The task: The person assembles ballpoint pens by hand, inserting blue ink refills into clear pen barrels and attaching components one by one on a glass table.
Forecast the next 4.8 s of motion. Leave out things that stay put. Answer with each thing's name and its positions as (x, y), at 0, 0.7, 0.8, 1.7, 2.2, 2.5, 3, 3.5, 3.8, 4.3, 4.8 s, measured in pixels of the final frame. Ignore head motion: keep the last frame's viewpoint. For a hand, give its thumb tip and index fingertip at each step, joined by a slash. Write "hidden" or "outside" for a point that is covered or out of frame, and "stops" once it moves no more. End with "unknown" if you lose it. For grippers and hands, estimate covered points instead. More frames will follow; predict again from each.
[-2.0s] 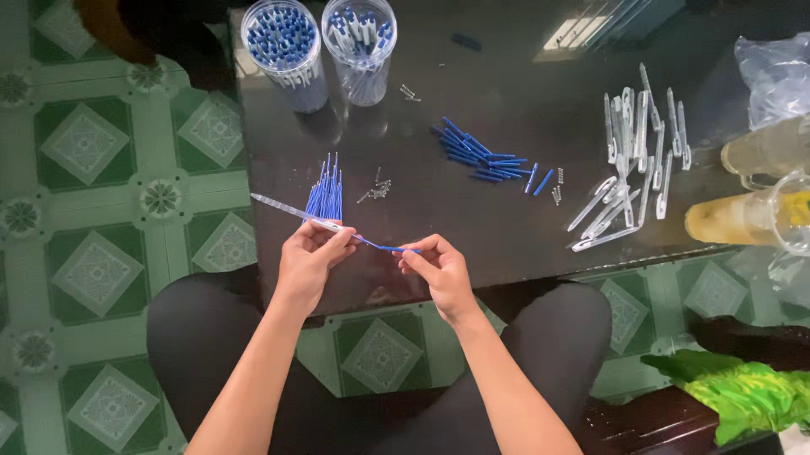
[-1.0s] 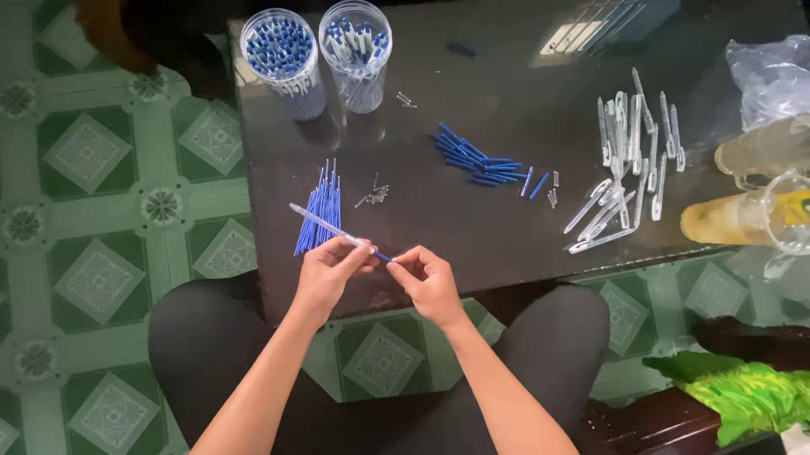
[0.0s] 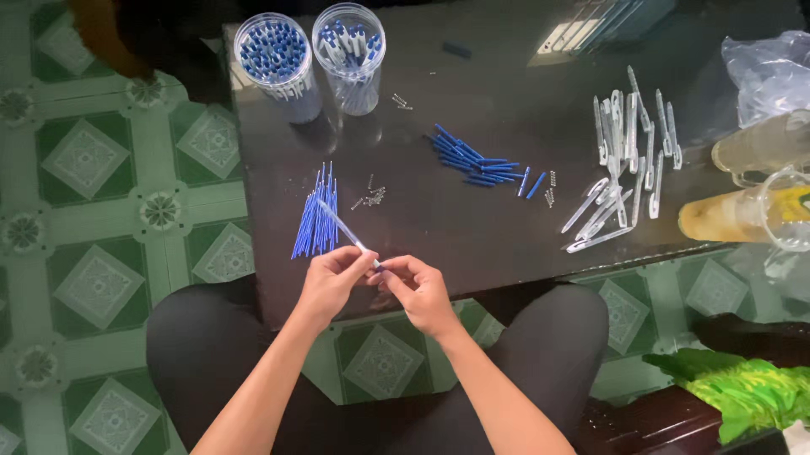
clear pen barrel: (348, 234) (308, 66) (319, 45) hidden hidden hidden hidden hidden hidden hidden hidden
clear pen barrel: hidden hidden hidden hidden hidden (452, 165) (391, 176) (413, 171) (431, 256) (431, 255) (428, 283)
blue ink refill: hidden hidden hidden hidden hidden hidden (285, 213) (293, 220) (354, 267) (370, 277) (358, 261)
left hand: (372, 254)/(374, 257) (288, 103)/(289, 132) (293, 54)/(285, 67) (288, 212)/(280, 205) (302, 221)/(297, 223) (306, 224)/(300, 227) (285, 214)/(287, 217) (292, 211)/(296, 209) (361, 268)/(365, 261) (377, 274)/(379, 270) (362, 258)/(365, 255)
right hand: (379, 276)/(375, 264) (389, 257)/(387, 262) (390, 258)/(386, 266) (587, 133)/(583, 125) (597, 125)/(600, 129) (459, 169)/(448, 174) (376, 183)/(377, 176) (390, 190)/(392, 183) (407, 259)/(400, 250) (407, 255)/(404, 251) (422, 291)/(419, 285)

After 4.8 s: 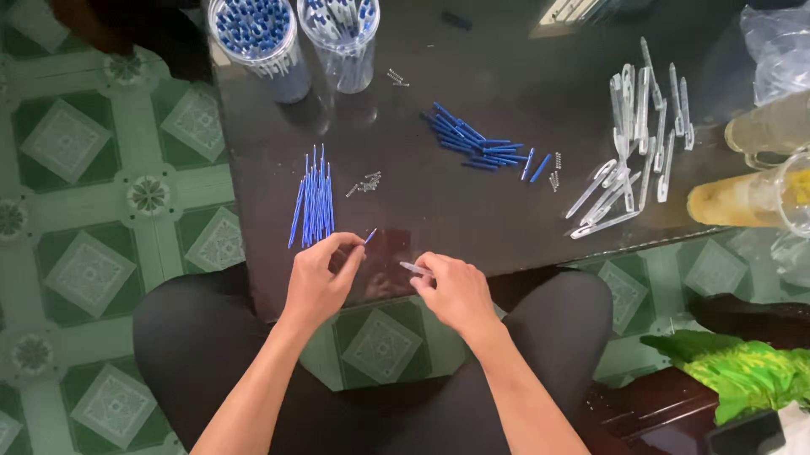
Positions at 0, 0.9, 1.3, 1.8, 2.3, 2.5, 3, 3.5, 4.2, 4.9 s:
clear pen barrel: (428, 273) (440, 254) (434, 259) (435, 260) (420, 264) (438, 243) (425, 247) (388, 234) (234, 201) (291, 208)
blue ink refill: (354, 253) (378, 280) (377, 279) (377, 274) (376, 278) (374, 279) (381, 300) (377, 285) (291, 219) (340, 239)
left hand: (359, 250)/(362, 246) (384, 281)/(388, 279) (384, 278)/(388, 277) (379, 271)/(385, 260) (383, 276)/(390, 264) (381, 279)/(388, 273) (394, 293)/(395, 284) (385, 280)/(385, 263) (284, 213)/(280, 208) (337, 232)/(332, 225)
right hand: (422, 282)/(419, 275) (414, 253)/(410, 237) (410, 251)/(407, 232) (411, 250)/(413, 231) (393, 261)/(394, 245) (448, 223)/(432, 217) (435, 231)/(431, 224) (383, 234)/(389, 238) (428, 109)/(434, 103) (383, 268)/(381, 264)

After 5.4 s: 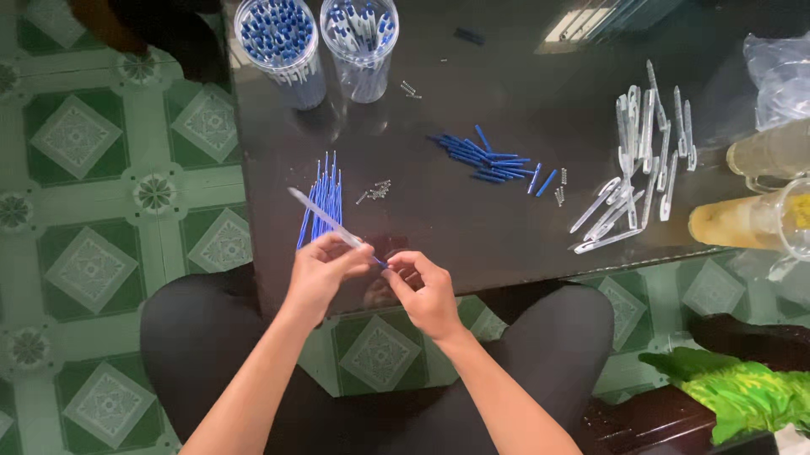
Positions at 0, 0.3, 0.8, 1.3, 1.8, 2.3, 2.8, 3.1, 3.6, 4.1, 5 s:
clear pen barrel: (329, 220) (347, 231) (349, 219) (360, 224) (361, 226) (346, 239) (350, 239) (349, 239) (352, 241) (343, 222) (365, 27)
left hand: (370, 247)/(362, 241) (385, 263)/(378, 254) (373, 254)/(372, 251) (384, 265)/(376, 267) (388, 269)/(379, 268) (327, 225)/(332, 211) (329, 228)/(335, 218) (329, 227)/(331, 220) (331, 230)/(336, 223) (358, 237)/(365, 226) (359, 29)/(362, 8)
right hand: (384, 273)/(387, 264) (381, 276)/(383, 266) (386, 285)/(378, 268) (381, 284)/(378, 273) (384, 277)/(380, 277) (381, 273)/(381, 274) (391, 266)/(384, 271) (387, 266)/(386, 267) (391, 265)/(389, 267) (381, 267)/(381, 260) (397, 256)/(388, 259)

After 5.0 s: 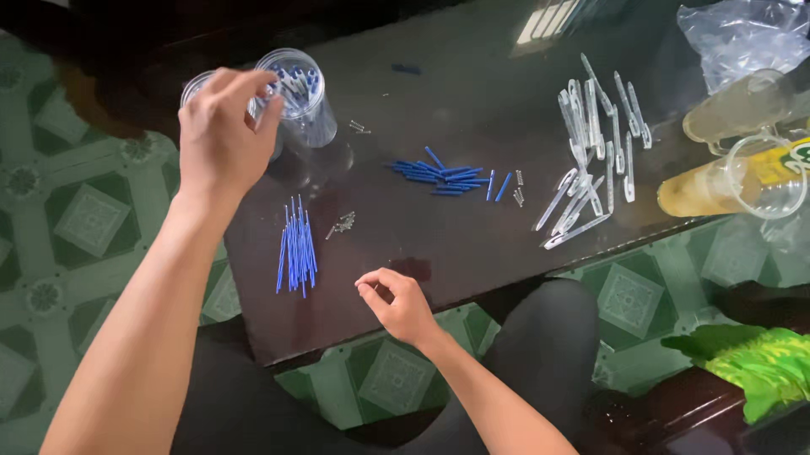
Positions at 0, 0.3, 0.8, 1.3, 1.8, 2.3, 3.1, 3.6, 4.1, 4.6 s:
clear pen barrel: hidden hidden hidden hidden hidden (431, 191) (357, 202) (351, 198) (407, 263) (413, 269)
blue ink refill: hidden hidden hidden hidden hidden (279, 255) (253, 242) (254, 240) (346, 300) (361, 302)
left hand: (276, 97)/(275, 79) (284, 92)/(287, 96) (262, 224)/(257, 203) (280, 264)/(270, 263) (278, 263)/(277, 266) (277, 261)/(277, 264) (257, 246)/(243, 231) (263, 243)/(255, 233) (345, 306)/(356, 294) (358, 307)/(370, 302)
right hand: (362, 287)/(357, 291) (362, 289)/(357, 292) (360, 280)/(355, 280) (571, 145)/(562, 138) (587, 135)/(588, 140) (427, 204)/(416, 206) (341, 219)/(350, 210) (340, 211)/(349, 202) (377, 273)/(372, 264) (379, 272)/(379, 265)

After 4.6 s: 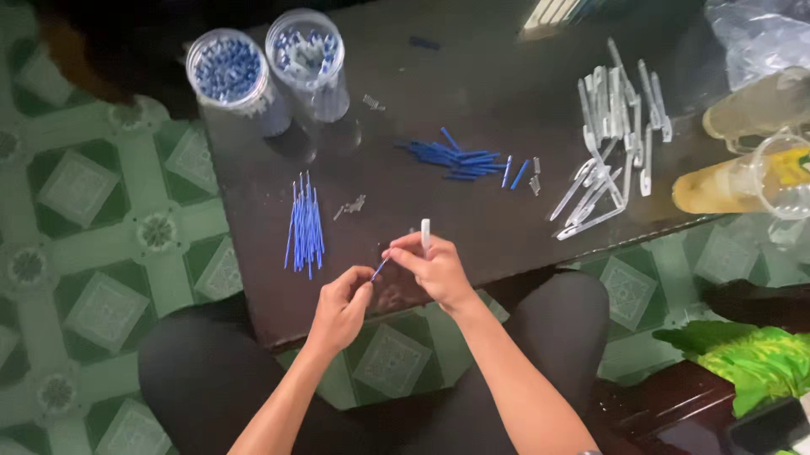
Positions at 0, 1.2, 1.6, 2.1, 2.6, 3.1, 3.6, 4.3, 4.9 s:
clear pen barrel: (425, 250) (433, 212) (417, 227) (380, 249) (278, 226) (263, 225) (291, 228) (306, 235) (357, 239)
blue ink refill: (370, 282) (359, 275) (372, 285) (373, 289) (305, 247) (302, 242) (318, 248) hidden hidden
blue pen plunger: hidden hidden hidden hidden (448, 133) (372, 240) (354, 268) (352, 268) hidden
small metal spring: (386, 258) (363, 252) (384, 266) hidden hidden hidden hidden hidden hidden
left hand: (366, 287)/(379, 282) (360, 274)/(360, 264) (376, 286)/(376, 276) (378, 290)/(373, 270) (319, 253)/(308, 238) (307, 243)/(297, 231) (331, 249)/(322, 238) (347, 258)/(333, 251) (372, 286)/(368, 273)
right hand: (390, 252)/(390, 245) (438, 228)/(445, 225) (411, 234)/(410, 226) (373, 265)/(375, 256) (453, 130)/(459, 128) (374, 246)/(374, 242) (357, 277)/(360, 271) (364, 284)/(351, 261) (353, 304)/(368, 270)

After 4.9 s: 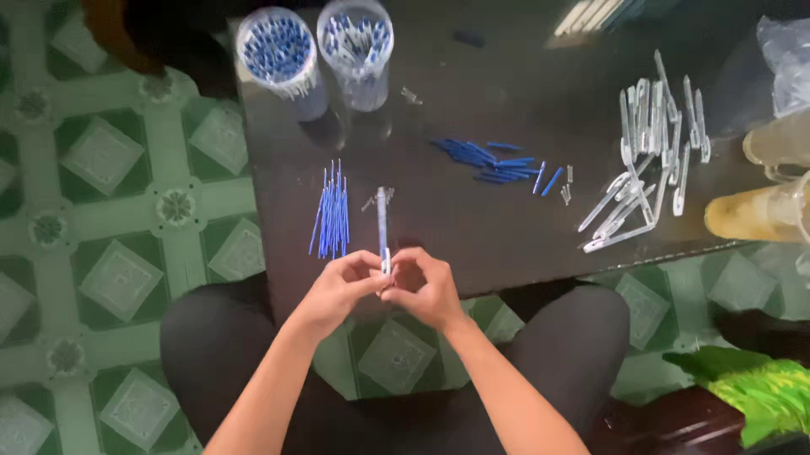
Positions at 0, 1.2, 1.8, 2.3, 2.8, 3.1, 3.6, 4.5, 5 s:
clear pen barrel: (624, 128) (624, 128) (617, 96) (365, 206) (432, 252) (440, 250) (432, 250) (434, 239) (407, 254)
blue ink refill: hidden hidden (318, 212) (293, 208) (360, 272) (383, 278) (382, 277) (390, 290) (386, 287)
left hand: (395, 281)/(391, 267) (314, 200)/(313, 199) (311, 222)/(313, 222) (293, 212)/(294, 209) (361, 277)/(367, 264) (382, 282)/(388, 270) (380, 281)/(388, 270) (393, 290)/(398, 276) (387, 292)/(393, 270)
right hand: (373, 297)/(390, 265) (542, 168)/(541, 164) (621, 99)/(626, 98) (367, 214)/(361, 203) (408, 256)/(403, 238) (411, 252)/(408, 242) (403, 255)/(402, 247) (445, 231)/(441, 223) (411, 250)/(408, 244)

